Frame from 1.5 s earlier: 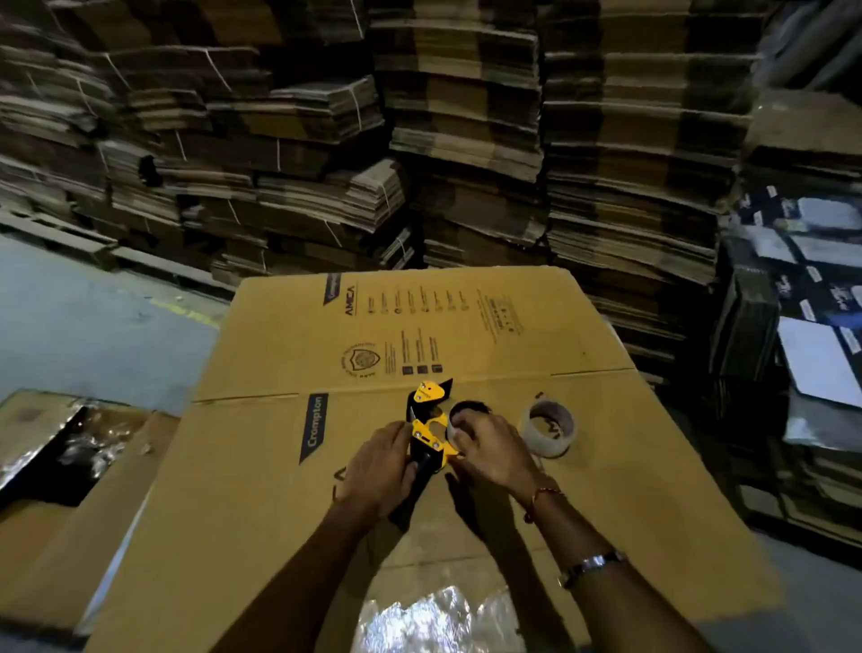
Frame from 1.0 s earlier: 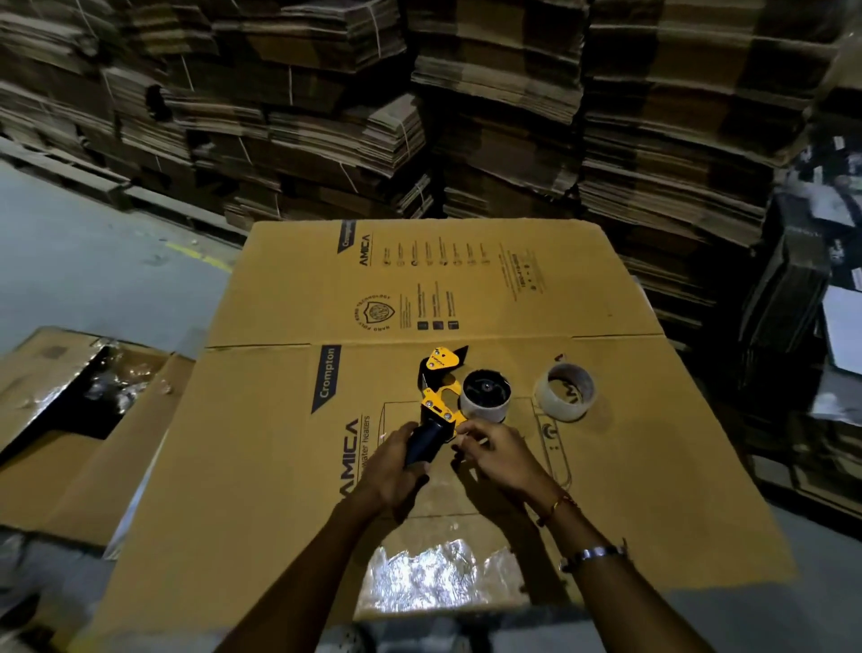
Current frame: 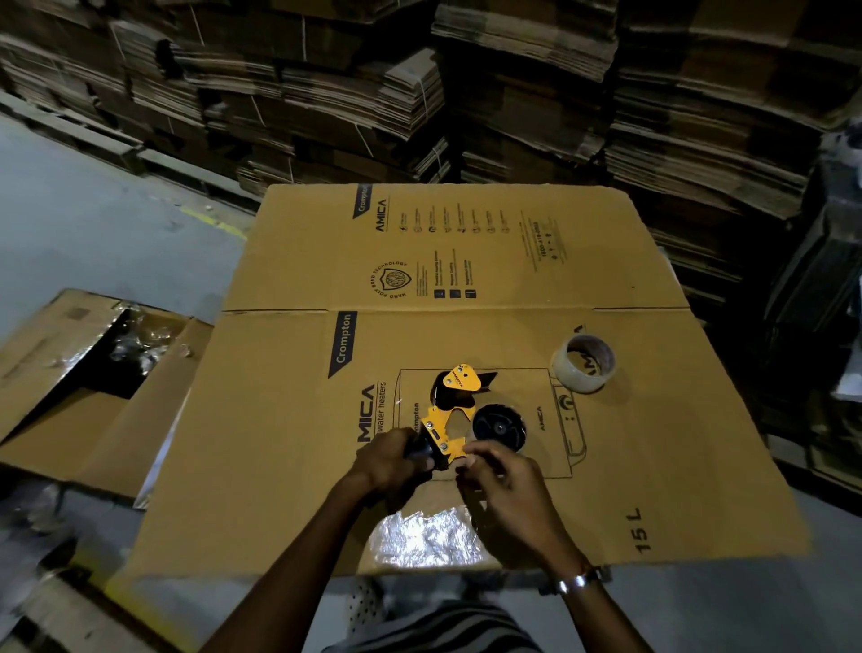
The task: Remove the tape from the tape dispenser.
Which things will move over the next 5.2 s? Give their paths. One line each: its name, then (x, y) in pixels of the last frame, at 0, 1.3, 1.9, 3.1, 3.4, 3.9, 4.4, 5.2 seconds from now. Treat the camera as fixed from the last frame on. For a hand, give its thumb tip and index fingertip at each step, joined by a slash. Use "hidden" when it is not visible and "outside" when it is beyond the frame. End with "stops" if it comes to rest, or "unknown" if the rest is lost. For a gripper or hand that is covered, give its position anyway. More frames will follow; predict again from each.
yellow and black tape dispenser: (447, 424) (446, 440) (445, 445) (448, 450) (448, 448) (447, 451) (440, 445) (437, 445)
nearly empty tape roll: (498, 428) (507, 457) (501, 459) (514, 455) (511, 453) (509, 457) (493, 440) (488, 471)
left hand: (427, 457)/(424, 446) (394, 471)/(411, 428) (386, 476)/(410, 429) (393, 486)/(411, 440) (393, 482)/(410, 440) (390, 486)/(407, 443) (390, 488)/(406, 445) (412, 466)/(412, 452)
right hand: (471, 457)/(458, 448) (468, 473)/(488, 411) (511, 421)/(481, 414) (508, 443)/(505, 433) (509, 429)/(502, 430) (507, 441)/(505, 443) (484, 449)/(488, 404) (471, 511)/(506, 428)

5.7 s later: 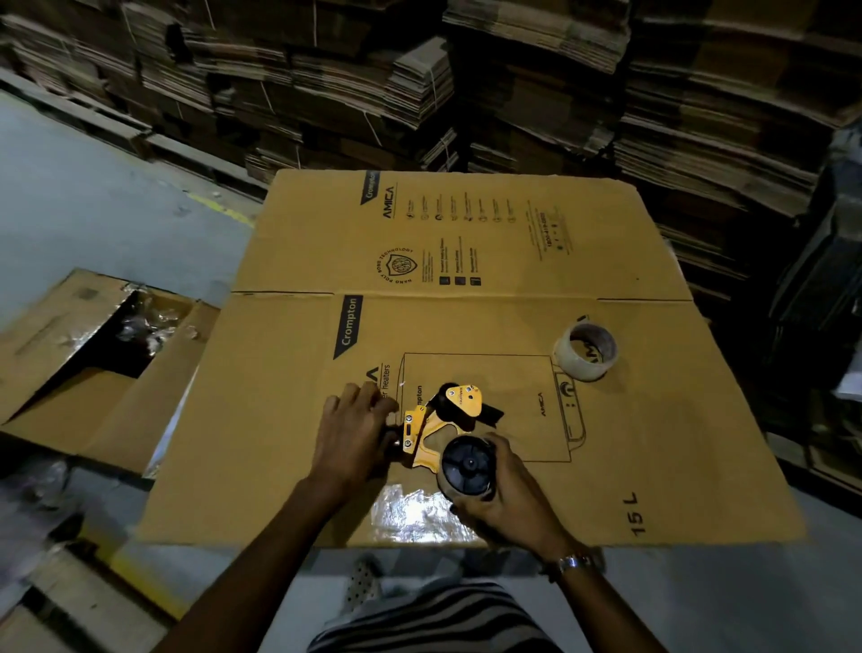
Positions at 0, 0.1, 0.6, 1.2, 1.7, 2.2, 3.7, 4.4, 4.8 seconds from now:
yellow and black tape dispenser: (434, 428) (431, 427) (429, 428) (430, 404) (422, 414) (409, 409) (405, 449) stops
nearly empty tape roll: (467, 469) (466, 469) (456, 478) (451, 452) (439, 463) (417, 456) (426, 495) (432, 482) (430, 477)
left hand: (389, 442)/(389, 413) (421, 450)/(416, 445) (462, 522)/(445, 436) (479, 490)/(437, 417) (447, 492)/(435, 432) (435, 491)/(417, 428) (439, 524)/(424, 440) stops
right hand: (449, 497)/(473, 434) (449, 502)/(480, 426) (440, 508)/(453, 440) (438, 484)/(451, 423) (419, 494)/(446, 433) (398, 488)/(421, 424) (404, 522)/(427, 454) (414, 500)/(440, 447) (400, 506)/(446, 431)

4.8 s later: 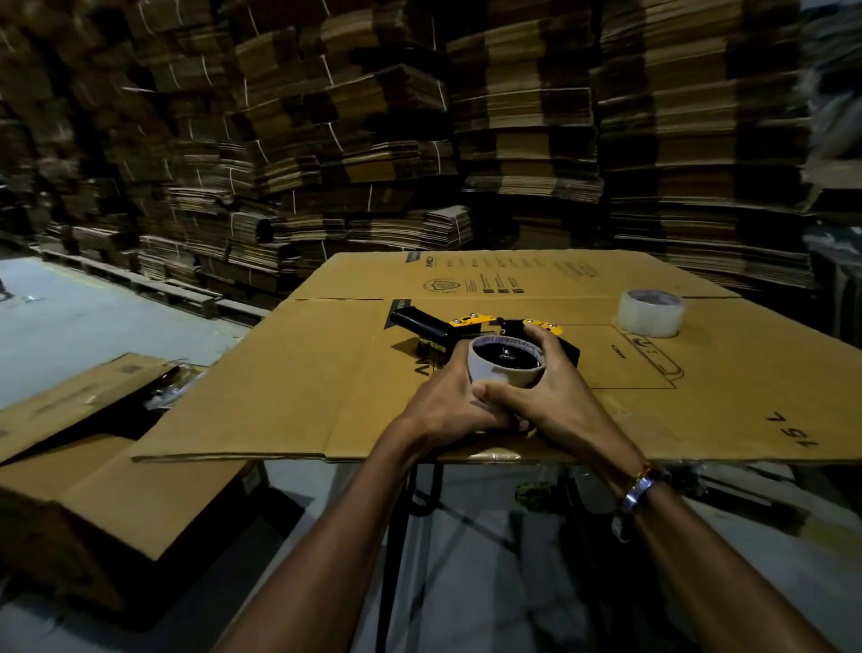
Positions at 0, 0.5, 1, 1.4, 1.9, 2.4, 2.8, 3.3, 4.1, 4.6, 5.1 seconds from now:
left hand: (525, 426)/(493, 343) (528, 430)/(507, 346) (531, 431)/(505, 346) (527, 429)/(517, 347) (532, 422)/(511, 341) (528, 419)/(506, 345) (537, 426)/(515, 343) (527, 413)/(500, 344) (531, 420)/(524, 352) (537, 418)/(504, 350) (536, 420)/(504, 342)
right hand: (474, 390)/(518, 321) (488, 397)/(509, 342) (475, 394)/(509, 336) (488, 393)/(514, 337) (482, 392)/(514, 333) (474, 387)/(520, 319) (479, 407)/(514, 334) (477, 391)/(517, 330) (488, 379)/(522, 332) (480, 388)/(524, 327) (479, 396)/(515, 334)

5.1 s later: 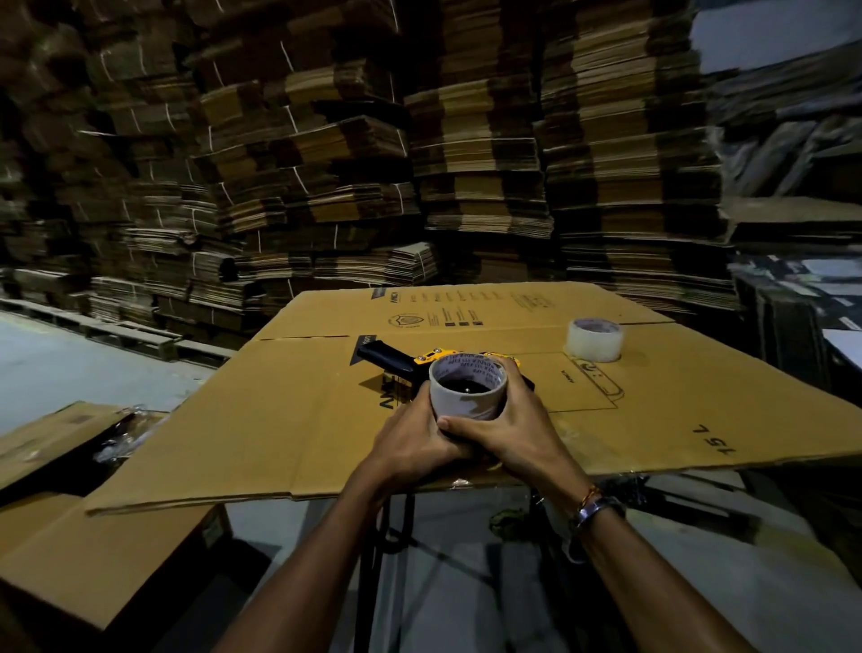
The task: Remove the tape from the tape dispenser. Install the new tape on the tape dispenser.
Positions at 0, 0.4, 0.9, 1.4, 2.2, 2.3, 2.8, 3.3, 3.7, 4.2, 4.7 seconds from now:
yellow and black tape dispenser: (428, 365) (437, 375) (437, 371) (432, 362) (440, 342) (441, 342) (435, 348) stops
nearly empty tape roll: (467, 388) (503, 365) (570, 398) (562, 415) stops
full clear tape roll: (594, 339) (594, 339) (594, 339) (594, 339) (592, 337) (593, 336) (573, 329) (480, 393) (457, 423) (470, 444) (465, 448)
left hand: (492, 444)/(461, 373) (486, 450)/(455, 393) (501, 435)/(443, 384) (487, 420)/(431, 367) (485, 389)/(435, 336) (482, 385)/(431, 331) (475, 385)/(447, 338) (481, 408)/(466, 355) (448, 428)/(447, 390) (483, 453)/(455, 391) (486, 480)/(439, 385)
right hand: (438, 425)/(470, 365) (486, 378)/(499, 361) (542, 408)/(582, 368) (603, 358)/(601, 367) (582, 349)/(598, 333) (585, 350)/(602, 339) (578, 334)/(596, 332) (516, 396)/(519, 358) (514, 419)/(510, 374) (469, 489)/(514, 402) (463, 500)/(517, 435)

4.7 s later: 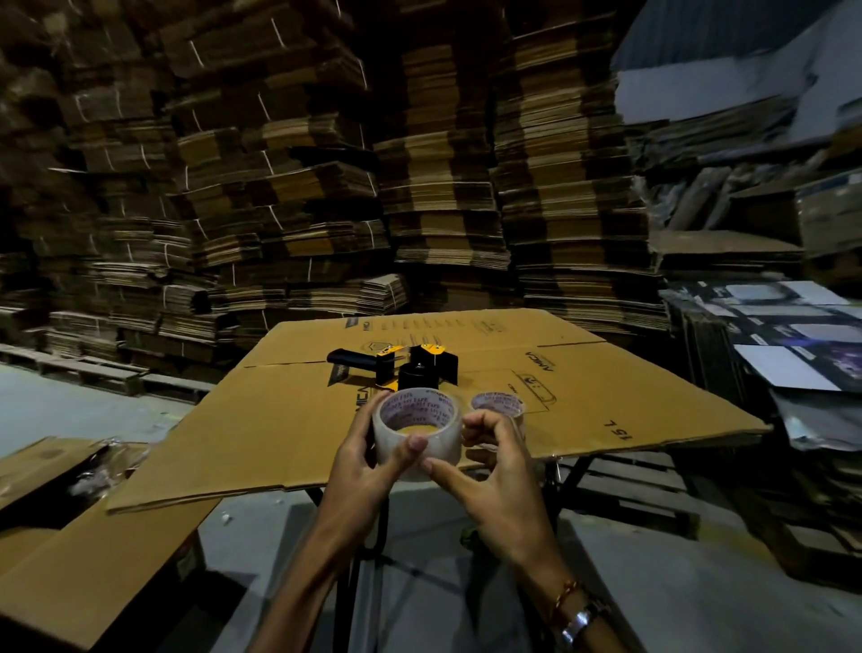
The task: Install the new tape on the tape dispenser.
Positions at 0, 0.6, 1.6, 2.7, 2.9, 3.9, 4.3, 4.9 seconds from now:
full clear tape roll: (418, 429) (423, 441) (445, 461) (454, 450) (438, 452) (427, 454) (445, 455) (457, 464)
left hand: (429, 443)/(401, 390) (421, 452)/(408, 400) (427, 449)/(432, 415) (492, 477)/(426, 441) (475, 468)/(418, 429) (455, 484)/(410, 425) (483, 485)/(418, 441) (433, 468)/(416, 456)
right hand: (417, 466)/(455, 420) (436, 467)/(465, 433) (438, 497)/(457, 422) (440, 471)/(484, 423) (440, 488)/(474, 428) (436, 498)/(466, 442) (405, 500)/(476, 416) (427, 508)/(485, 423)

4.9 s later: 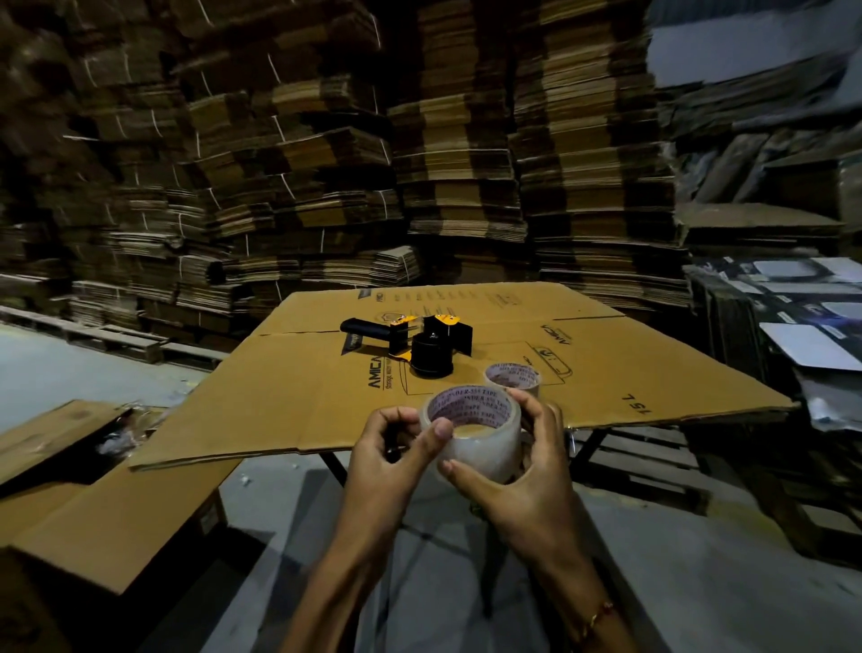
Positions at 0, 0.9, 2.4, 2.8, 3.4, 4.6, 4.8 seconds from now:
full clear tape roll: (471, 429) (435, 455) (447, 447) (436, 449) (421, 463) (482, 457) (479, 456)
left hand: (447, 433)/(430, 421) (435, 431)/(434, 410) (469, 490)/(429, 379) (462, 491)/(418, 375) (434, 473)/(411, 387) (434, 423)/(433, 411) (471, 430)/(452, 445)
right hand: (441, 472)/(501, 390) (429, 505)/(461, 420) (442, 505)/(472, 418) (434, 500)/(463, 420) (408, 491)/(459, 422) (451, 475)/(484, 422) (452, 471)/(478, 422)

